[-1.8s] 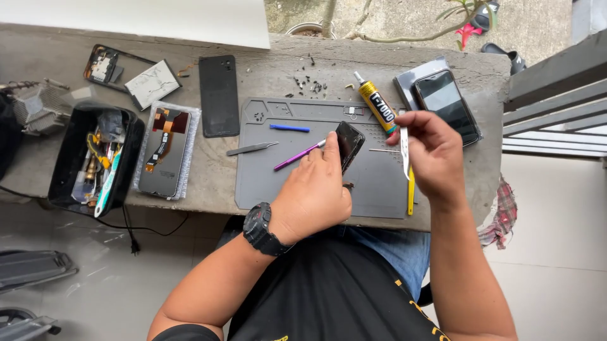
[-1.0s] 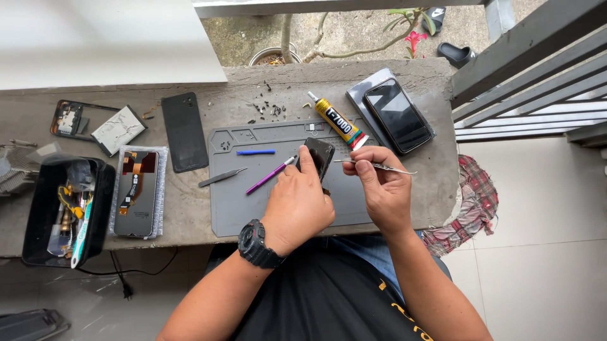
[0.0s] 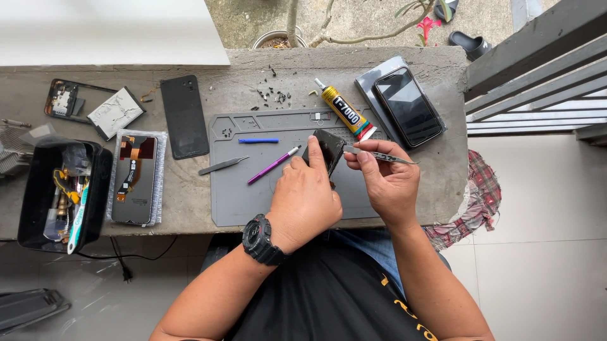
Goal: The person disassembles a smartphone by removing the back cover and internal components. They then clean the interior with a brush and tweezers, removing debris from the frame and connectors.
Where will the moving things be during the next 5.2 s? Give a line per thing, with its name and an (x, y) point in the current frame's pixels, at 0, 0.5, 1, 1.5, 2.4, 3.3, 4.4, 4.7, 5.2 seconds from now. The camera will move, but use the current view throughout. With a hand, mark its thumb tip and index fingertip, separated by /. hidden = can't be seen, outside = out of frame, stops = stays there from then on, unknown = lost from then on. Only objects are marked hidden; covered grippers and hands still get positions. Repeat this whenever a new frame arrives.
smartphone chassis frame: (328, 156) (334, 158) (340, 163) (339, 167) (334, 176) (330, 180) (299, 148) (312, 157) (338, 173)
old display panel with orange ribbon: (327, 150) (333, 153) (337, 155) (336, 156) (326, 159) (322, 163) (274, 144) (298, 155) (326, 169)
curved metal tweezers: (380, 156) (380, 148) (388, 143) (391, 150) (391, 152) (390, 154) (344, 171) (338, 173) (404, 114)
left hand: (322, 193)/(307, 139) (322, 197)/(313, 139) (320, 199)/(321, 135) (319, 193)/(322, 138) (316, 192)/(316, 145) (308, 188)/(310, 144) (280, 141)/(313, 133) (310, 174)/(311, 137) (333, 198)/(332, 143)
right hand: (361, 153)/(360, 148) (354, 150)/(355, 146) (363, 144)/(362, 145) (373, 146)/(368, 146) (374, 146)/(370, 146) (375, 147)/(370, 149) (342, 184)/(346, 175) (347, 180)/(349, 180) (399, 118)/(396, 106)

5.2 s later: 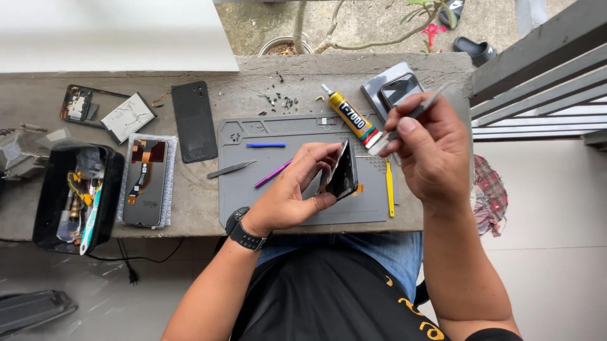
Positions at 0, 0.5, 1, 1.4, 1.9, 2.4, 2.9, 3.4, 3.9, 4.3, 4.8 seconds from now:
smartphone chassis frame: (346, 174) (347, 194) (361, 200) (366, 199) (363, 201) (357, 205) (348, 212) (329, 192) (340, 200) (342, 206) (347, 212)
old display panel with orange ribbon: (334, 170) (337, 183) (350, 187) (354, 186) (352, 189) (345, 191) (340, 196) (327, 180) (323, 196) (333, 190) (338, 193)
curved metal tweezers: (412, 117) (399, 140) (409, 150) (409, 162) (404, 152) (386, 173) (399, 148) (408, 176) (400, 194) (399, 199) (402, 205)
left hand: (341, 199)/(340, 145) (341, 184)/(346, 159) (350, 187)/(359, 164) (352, 187)/(361, 165) (351, 187)/(360, 168) (351, 189)/(358, 172) (343, 190)/(355, 183) (298, 189)/(315, 157) (341, 203)/(340, 192) (343, 208)/(333, 201) (345, 209)/(345, 209)
right hand: (407, 120)/(404, 108) (398, 139)/(396, 130) (394, 158)/(396, 153) (389, 167)/(389, 164) (386, 165)/(386, 159) (380, 177)/(371, 181) (387, 161)/(384, 150) (390, 183)/(397, 178) (378, 199)/(387, 195) (377, 203)/(385, 201) (382, 210)/(392, 206)

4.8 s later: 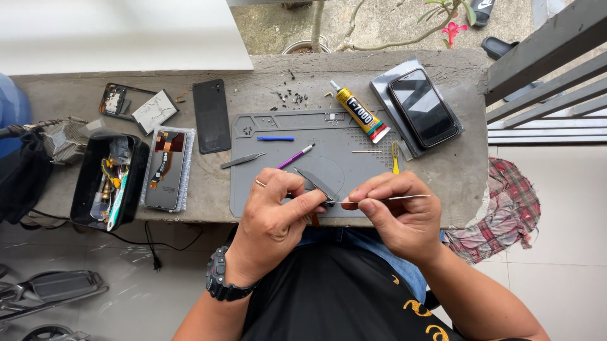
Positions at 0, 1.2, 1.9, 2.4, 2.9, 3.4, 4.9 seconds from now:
smartphone chassis frame: (325, 203) (328, 211) (319, 221) (321, 223) (326, 223) stops
old display panel with orange ribbon: (317, 184) (318, 188) (313, 192) (315, 195) (324, 193) (329, 197) (329, 192)
curved metal tweezers: (381, 199) (358, 192) (372, 197) (367, 200) (372, 197) (368, 185) (356, 151)
left hand: (323, 199)/(323, 199) (322, 207)/(331, 208) (317, 224)/(318, 219) (322, 227)/(321, 222) (332, 230)/(329, 220) (340, 246)/(326, 210) (342, 258)/(330, 199)
right hand: (361, 203)/(372, 199) (360, 204)/(370, 199) (360, 214)/(367, 211) (356, 216)/(363, 213) (355, 210)/(361, 207) (357, 199)/(364, 198) (374, 151)/(376, 152)

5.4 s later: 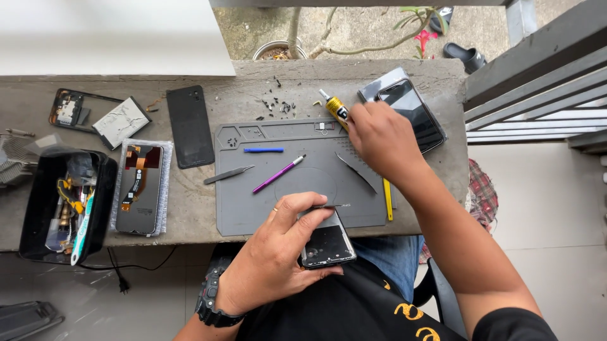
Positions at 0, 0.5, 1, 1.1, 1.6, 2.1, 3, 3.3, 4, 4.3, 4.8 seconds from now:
smartphone chassis frame: (326, 238) (326, 239) (329, 237) (331, 239) (329, 244) (328, 240) (312, 167) (319, 170) (317, 167) (315, 163) (309, 160)
old display panel with orange ribbon: (325, 207) (328, 206) (326, 203) (327, 197) (319, 191) (321, 189) (343, 150) (348, 149) (348, 139) stops
wooden toothpick: (353, 129) (349, 100) (339, 102) stops
left hand: (346, 270)/(330, 211) (344, 270)/(331, 212) (350, 268)/(340, 207) (347, 266)/(335, 208) (304, 251)/(318, 262) (297, 246)/(317, 252) (302, 145)/(300, 140) (307, 150)/(310, 156) (296, 148)/(306, 155) (295, 142)/(314, 143) (286, 156)/(301, 147)
right hand: (351, 122)/(360, 126) (358, 124)/(361, 127) (341, 200)/(332, 200) (341, 197)/(331, 195) (334, 188)/(333, 192) (337, 187)/(336, 188) (346, 154)/(342, 150) (344, 155)/(340, 149) (345, 154)/(339, 148) (346, 152)/(342, 148) (360, 145)/(354, 139)

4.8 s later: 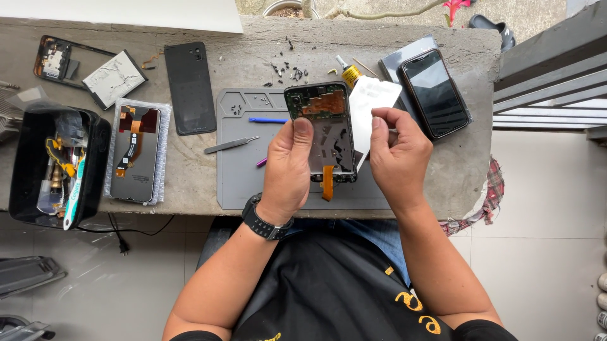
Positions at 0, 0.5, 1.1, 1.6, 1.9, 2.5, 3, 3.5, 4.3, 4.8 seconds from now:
smartphone chassis frame: (323, 134) (311, 154) (285, 150) (267, 145) (269, 149) (265, 188) (269, 184) (298, 163) (301, 162) (279, 149)
old display panel with orange ribbon: (370, 114) (353, 121) (381, 117) (408, 104) (379, 113) (306, 98) (324, 91) (476, 54) (463, 57) (480, 62)
left hand: (299, 128)/(316, 119) (288, 123)/(329, 136) (264, 123)/(299, 136) (248, 121)/(278, 111) (228, 121)/(292, 105) (222, 163)/(284, 144) (229, 156)/(290, 142) (267, 124)/(327, 126) (271, 129)/(324, 122) (237, 133)/(272, 105)
right hand: (383, 120)/(376, 114) (358, 135)/(366, 113) (379, 133)/(393, 110) (406, 117)/(421, 95) (403, 115)/(409, 91) (330, 90)/(329, 63) (345, 80)/(339, 58) (501, 56)/(501, 40) (468, 76)/(492, 62) (336, 173)/(324, 160)

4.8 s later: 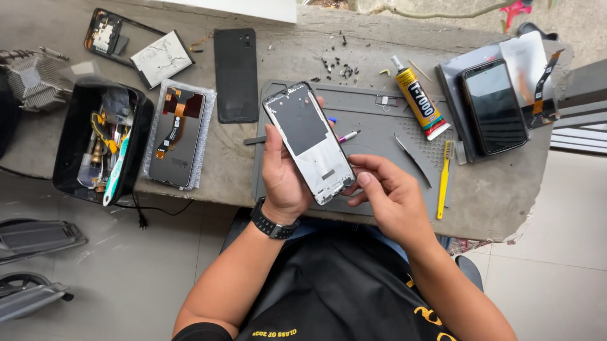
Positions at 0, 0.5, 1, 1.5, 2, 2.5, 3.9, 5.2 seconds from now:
smartphone chassis frame: (309, 143) (349, 119) (394, 98) (379, 102) (304, 138) (268, 147) (201, 165) (161, 192)
yellow brush: (444, 180) (444, 180) (444, 180) (447, 161) (450, 144) (470, 144) (319, 110) (216, 168)
purple craft knife: (346, 137) (346, 137) (346, 137) (318, 115) (323, 100) (323, 100) (311, 101) hidden
blue plastic pry tool: (332, 120) (332, 120) (332, 120) (306, 108) (336, 98) stops
left hand: (270, 123)/(307, 97) (287, 108)/(285, 89) (319, 131)/(315, 96) (314, 130)/(319, 116) (291, 115)/(305, 106) (255, 126)/(270, 116) (181, 143)/(189, 135) (132, 176)/(143, 162)
right hand: (363, 174)/(352, 159) (396, 152)/(388, 137) (434, 138)/(430, 122) (430, 138)/(423, 123) (434, 155)/(431, 151) (473, 167)/(477, 150) (338, 107)/(344, 104) (237, 146)/(243, 141)

